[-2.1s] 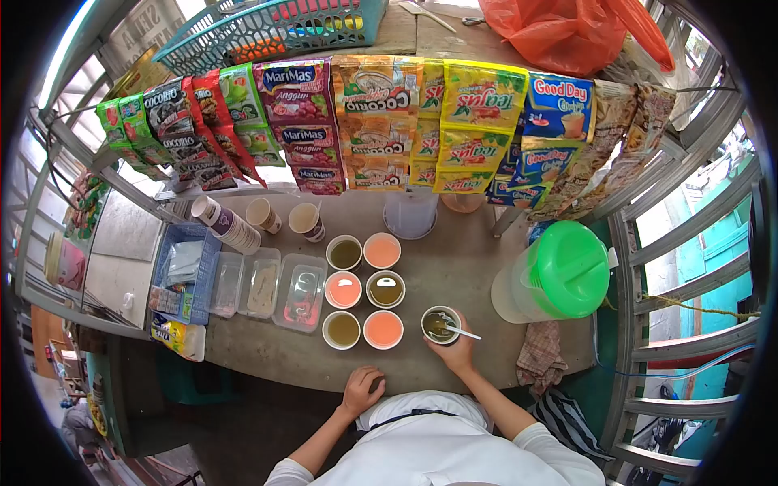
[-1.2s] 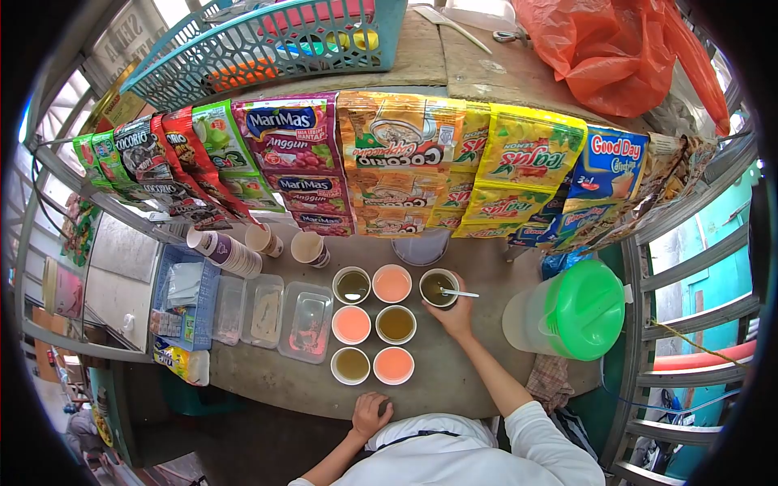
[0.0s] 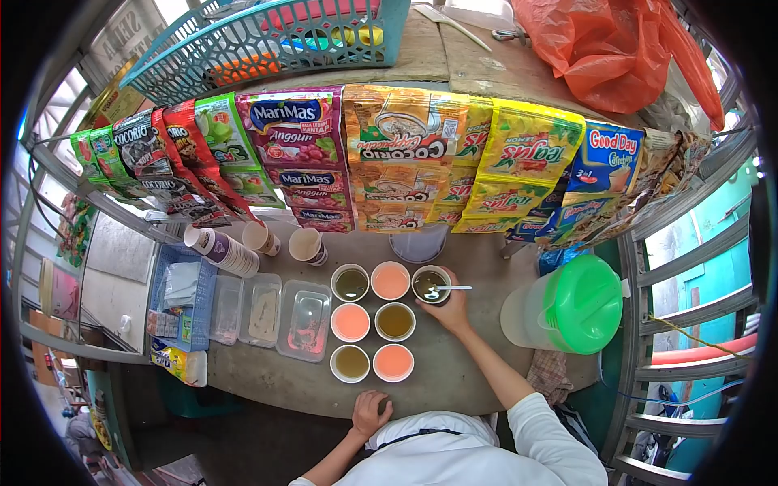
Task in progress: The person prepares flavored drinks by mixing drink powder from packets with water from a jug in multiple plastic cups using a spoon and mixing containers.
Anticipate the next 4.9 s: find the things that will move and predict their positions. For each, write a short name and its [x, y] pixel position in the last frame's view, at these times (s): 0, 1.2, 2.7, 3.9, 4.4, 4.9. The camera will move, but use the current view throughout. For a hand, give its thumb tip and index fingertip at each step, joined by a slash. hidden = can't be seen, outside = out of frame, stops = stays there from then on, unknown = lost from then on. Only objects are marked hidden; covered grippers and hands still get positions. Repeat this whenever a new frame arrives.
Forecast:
white plastic spoon: [449, 288] [439, 292] [558, 377] [577, 399] [495, 445] hidden
left hand: [389, 403]/[384, 396] [389, 402]/[384, 396] [546, 379]/[541, 371] [532, 384]/[526, 374] [319, 418]/[328, 417] [217, 320]/[197, 309]
right hand: [418, 302]/[439, 268] [445, 291]/[440, 288] [561, 397]/[562, 391] [601, 410]/[590, 406] [504, 460]/[504, 438] [251, 381]/[232, 370]

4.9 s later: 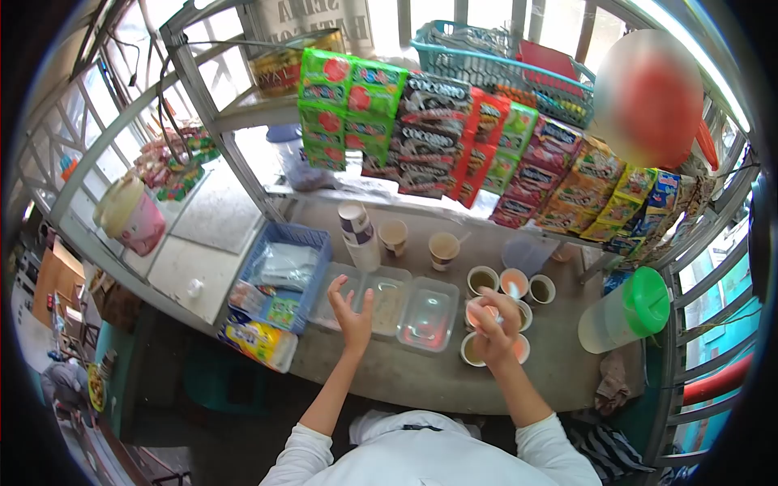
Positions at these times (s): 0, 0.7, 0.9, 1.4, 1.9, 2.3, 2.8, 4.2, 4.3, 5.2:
white plastic spoon: hidden hidden hidden hidden hidden [421, 385] [451, 429] [432, 339] [433, 329] [433, 344]
purple and white paper cup: [354, 220] [352, 214] [354, 215] [353, 214] [357, 234] [379, 361] [387, 414] [373, 360] [386, 362] [386, 364]
left hand: [368, 291]/[344, 278] [365, 252]/[345, 231] [365, 251]/[347, 229] [365, 252]/[351, 227] [357, 259]/[330, 232] [412, 388]/[367, 314] [408, 426]/[380, 393] [383, 380]/[367, 350] [390, 382]/[380, 347] [384, 381]/[384, 342]
right hand: [472, 318]/[468, 302] [338, 231]/[355, 194] [340, 228]/[357, 198] [340, 224]/[355, 198] [351, 253]/[367, 206] [396, 340]/[392, 336] [468, 402]/[447, 401] [434, 357]/[434, 345] [432, 346]/[433, 337] [439, 347]/[438, 353]

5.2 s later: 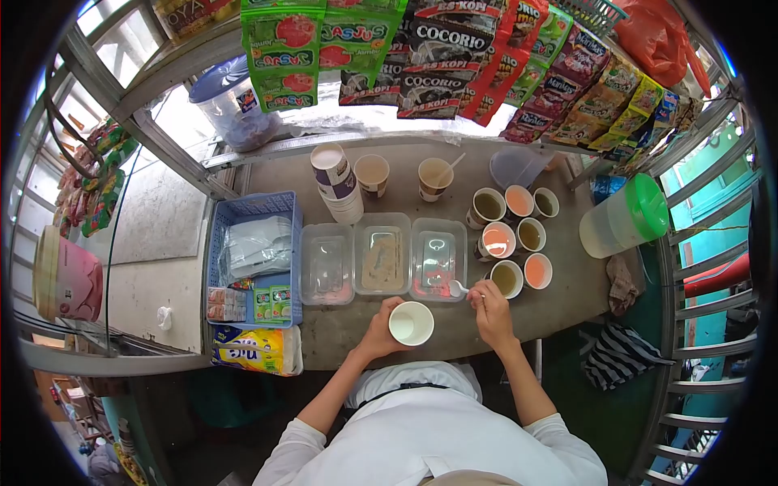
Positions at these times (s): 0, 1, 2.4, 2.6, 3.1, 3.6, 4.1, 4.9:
white plastic spoon: [464, 290] [444, 297] [440, 303] [444, 298] [441, 298] [440, 317] [454, 285] [451, 300]
right hand: [474, 293]/[472, 298] [486, 302]/[470, 305] [477, 311]/[466, 312] [473, 301]/[463, 304] [477, 298]/[464, 305] [467, 325]/[460, 323] [459, 315]/[461, 309] [458, 314]/[461, 311]

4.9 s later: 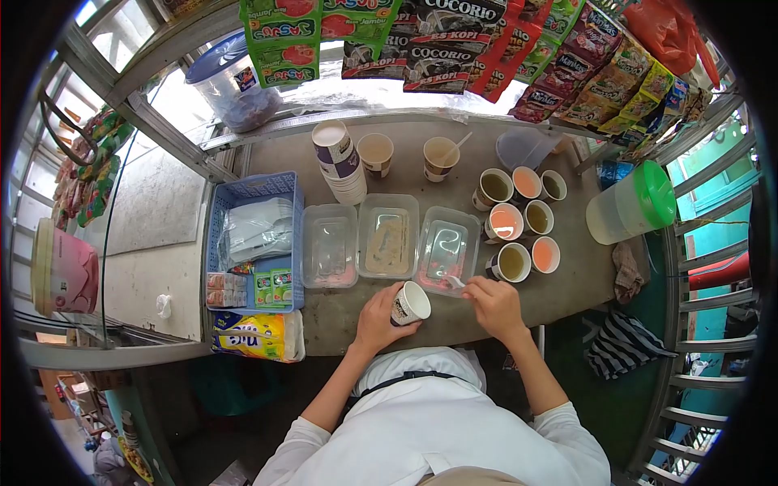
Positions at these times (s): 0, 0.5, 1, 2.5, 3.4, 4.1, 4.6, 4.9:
white plastic spoon: [458, 283] [461, 280] [448, 279] [454, 279] [530, 340] [594, 319] [608, 287] [610, 283]
purple and white paper cup: [410, 304] [410, 304] [409, 303] [394, 334] [503, 334] [587, 316] [600, 282] [603, 280]
water jug with green lid: [633, 203] [633, 203] [633, 203] [633, 203] [633, 203] [633, 203] [633, 203] [637, 220]
left hand: [417, 321]/[402, 284] [417, 321]/[402, 284] [417, 322]/[401, 284] [414, 332]/[377, 308] [510, 354]/[497, 316] [589, 333]/[582, 301] [599, 302]/[596, 262] [605, 300]/[603, 260]
right hand: [465, 298]/[468, 294] [487, 278]/[481, 286] [484, 278]/[470, 284] [491, 284]/[477, 287] [542, 356]/[543, 347] [663, 253]/[653, 241] [668, 196]/[657, 187] [671, 218]/[660, 196]

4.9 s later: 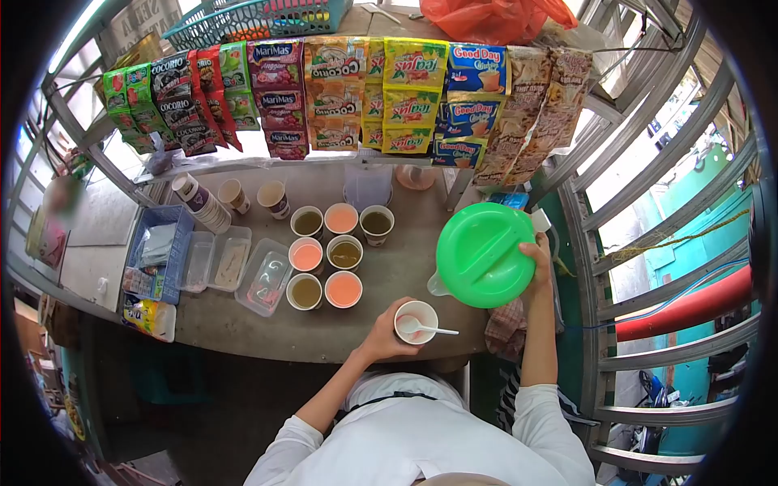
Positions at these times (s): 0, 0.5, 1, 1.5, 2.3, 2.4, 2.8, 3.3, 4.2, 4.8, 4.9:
white plastic spoon: [427, 328] [425, 338] [413, 349] [411, 352] [410, 356] [409, 356] [409, 356] [411, 353] [426, 317] [415, 308] [416, 305]
purple and white paper cup: [415, 323] [409, 334] [400, 346] [399, 350] [398, 353] [398, 353] [397, 354] [397, 350] [413, 313] [402, 303] [403, 304]
water jug with green lid: [486, 254] [465, 282] [446, 296] [443, 301] [439, 303] [439, 304] [438, 304] [443, 301] [509, 238] [507, 227] [507, 227]
left hand: [419, 347]/[414, 301] [414, 357]/[406, 312] [409, 368]/[398, 323] [409, 370]/[397, 326] [409, 372]/[396, 329] [408, 372]/[395, 329] [408, 372]/[395, 329] [408, 369]/[396, 325] [423, 335]/[408, 292] [414, 326]/[396, 282] [413, 327]/[399, 282]
right hand: [522, 247]/[515, 220] [494, 281]/[487, 236] [468, 308]/[462, 261] [462, 315]/[455, 270] [454, 323]/[447, 277] [455, 323]/[447, 277] [454, 323]/[445, 279] [461, 318]/[455, 274] [551, 231]/[539, 218] [468, 301]/[485, 271] [428, 318]/[430, 297]

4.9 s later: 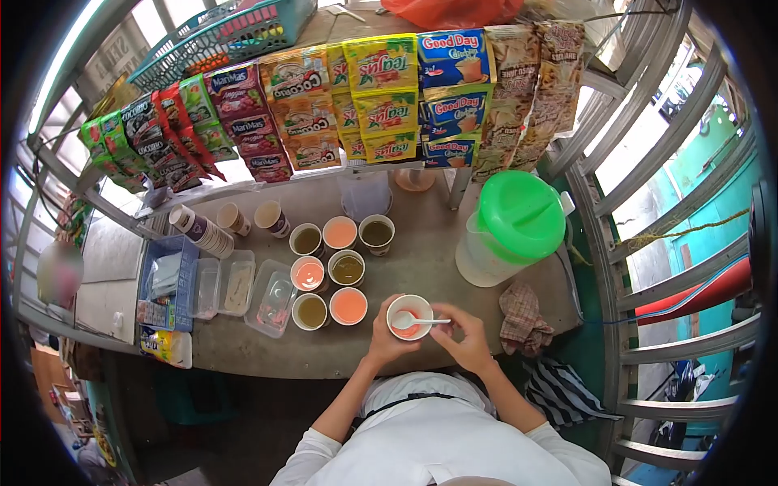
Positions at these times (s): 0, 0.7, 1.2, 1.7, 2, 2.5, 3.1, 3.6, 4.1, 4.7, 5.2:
right hand: [433, 334]/[434, 312] [430, 321]/[431, 316] [436, 326]/[436, 323] [430, 337]/[430, 330] [425, 344]/[423, 335] [430, 344]/[426, 334] [424, 345]/[418, 334] [428, 343]/[424, 333] [432, 347]/[427, 338] [433, 354]/[428, 347] [433, 340]/[433, 333]

